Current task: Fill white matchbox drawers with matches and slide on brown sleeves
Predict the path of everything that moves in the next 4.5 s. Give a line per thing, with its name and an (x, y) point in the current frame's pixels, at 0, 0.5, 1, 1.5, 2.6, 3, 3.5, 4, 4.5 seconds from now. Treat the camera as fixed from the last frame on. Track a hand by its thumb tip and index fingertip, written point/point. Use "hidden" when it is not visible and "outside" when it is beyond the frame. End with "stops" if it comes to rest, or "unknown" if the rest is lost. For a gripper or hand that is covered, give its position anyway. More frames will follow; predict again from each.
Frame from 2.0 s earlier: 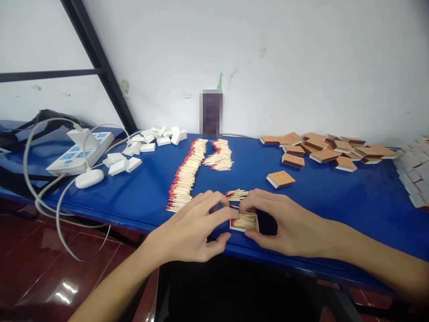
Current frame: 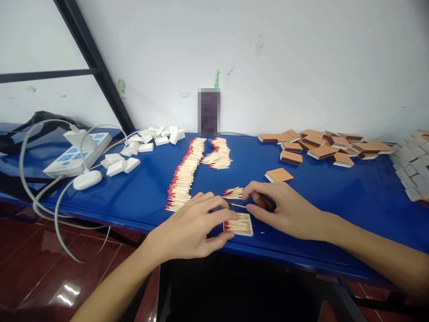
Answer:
right hand: (247, 204)/(246, 204) (243, 200)/(244, 206) (240, 198)/(239, 203) (239, 199)/(238, 202) (241, 198)/(230, 195) (241, 197)/(232, 195) (245, 191)/(242, 192) (247, 185)/(241, 185) (236, 184)/(230, 184)

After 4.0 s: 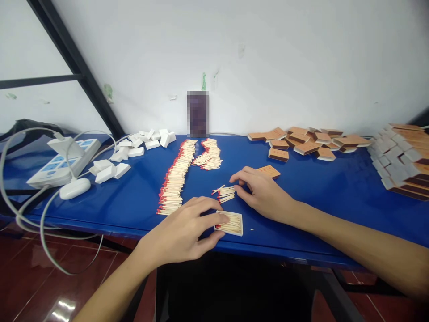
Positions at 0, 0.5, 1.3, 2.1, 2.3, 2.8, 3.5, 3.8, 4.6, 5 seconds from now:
left hand: (221, 231)/(230, 224) (222, 233)/(230, 225) (221, 231)/(231, 216) (220, 232)/(230, 214) (219, 231)/(230, 213) (218, 229)/(224, 197) (220, 229)/(229, 200) (219, 228)/(229, 203) (220, 229)/(220, 211) (220, 229)/(220, 210)
right hand: (237, 184)/(231, 185) (227, 184)/(221, 185) (223, 186)/(224, 189) (224, 184)/(227, 190) (230, 178)/(230, 184) (232, 179)/(230, 186) (237, 185)/(228, 186) (233, 190)/(222, 179) (227, 198)/(226, 197) (227, 199)/(225, 198)

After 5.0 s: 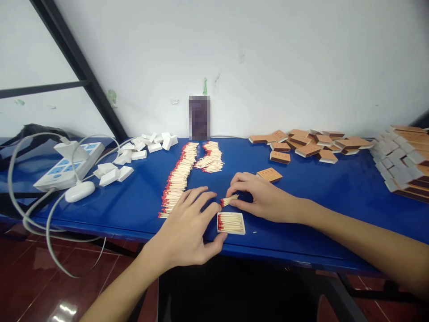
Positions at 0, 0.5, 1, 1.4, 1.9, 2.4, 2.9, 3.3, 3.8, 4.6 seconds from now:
small bunch of red-tipped matches: (229, 200) (230, 200) (231, 201) (232, 198) (232, 198) (232, 197) (232, 196) (232, 195) (229, 214) (228, 217)
right hand: (229, 201)/(227, 201) (229, 202)/(224, 199) (229, 202)/(226, 204) (229, 198)/(225, 202) (232, 197)/(226, 200) (233, 195)/(229, 200) (233, 196)/(230, 200) (234, 195)/(230, 199) (233, 211)/(228, 216) (232, 220)/(227, 219)

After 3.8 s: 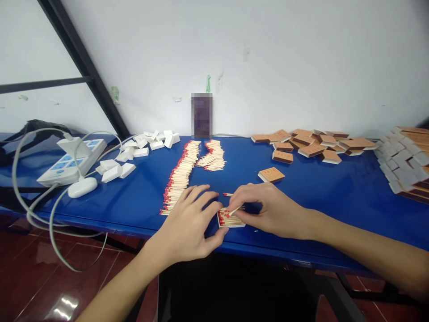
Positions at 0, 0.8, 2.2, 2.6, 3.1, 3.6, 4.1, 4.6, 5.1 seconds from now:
left hand: (225, 228)/(223, 212) (226, 227)/(223, 211) (223, 226)/(236, 221) (221, 226)/(237, 222) (224, 223)/(223, 208) (224, 223)/(228, 215) (225, 224)/(229, 215) (222, 223)/(231, 219) (224, 222)/(234, 212)
right hand: (235, 209)/(230, 215) (234, 218)/(228, 217) (236, 195)/(237, 197) (238, 193)/(242, 200) (239, 199)/(241, 207) (235, 210)/(238, 218) (237, 206)/(241, 212) (272, 185)/(260, 179) unknown

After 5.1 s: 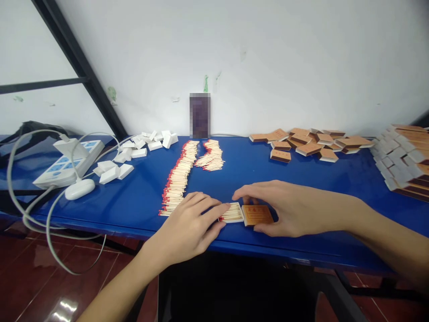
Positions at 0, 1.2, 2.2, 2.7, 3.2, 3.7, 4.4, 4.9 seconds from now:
white matchbox drawer: (231, 213) (222, 218) hidden hidden hidden hidden hidden hidden
brown matchbox sleeve: hidden (234, 217) (270, 210) outside outside hidden hidden hidden
empty white matchbox drawer: hidden hidden hidden hidden hidden (171, 137) (176, 143) (227, 218)
left hand: (223, 222)/(233, 211) (229, 231)/(218, 225) (213, 217)/(210, 222) (158, 132)/(157, 142) (170, 133)/(169, 125) (172, 142)/(176, 138) (193, 139)/(192, 142) (249, 222)/(243, 213)

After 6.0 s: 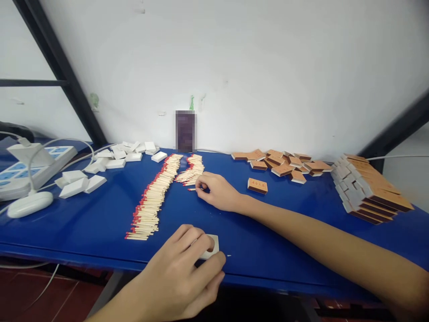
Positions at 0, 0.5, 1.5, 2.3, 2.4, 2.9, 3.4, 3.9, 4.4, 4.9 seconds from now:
left hand: (216, 266)/(224, 259) (217, 274)/(222, 270) (221, 278)/(221, 272) (222, 277)/(221, 269) stops
right hand: (200, 189)/(200, 192) (199, 190)/(192, 187) (199, 190)/(195, 191) (202, 188)/(194, 189) (202, 188)/(195, 190) (203, 187)/(195, 190) (203, 188)/(196, 191) (201, 190)/(195, 193) (201, 187)/(195, 187) (201, 188)/(196, 192)

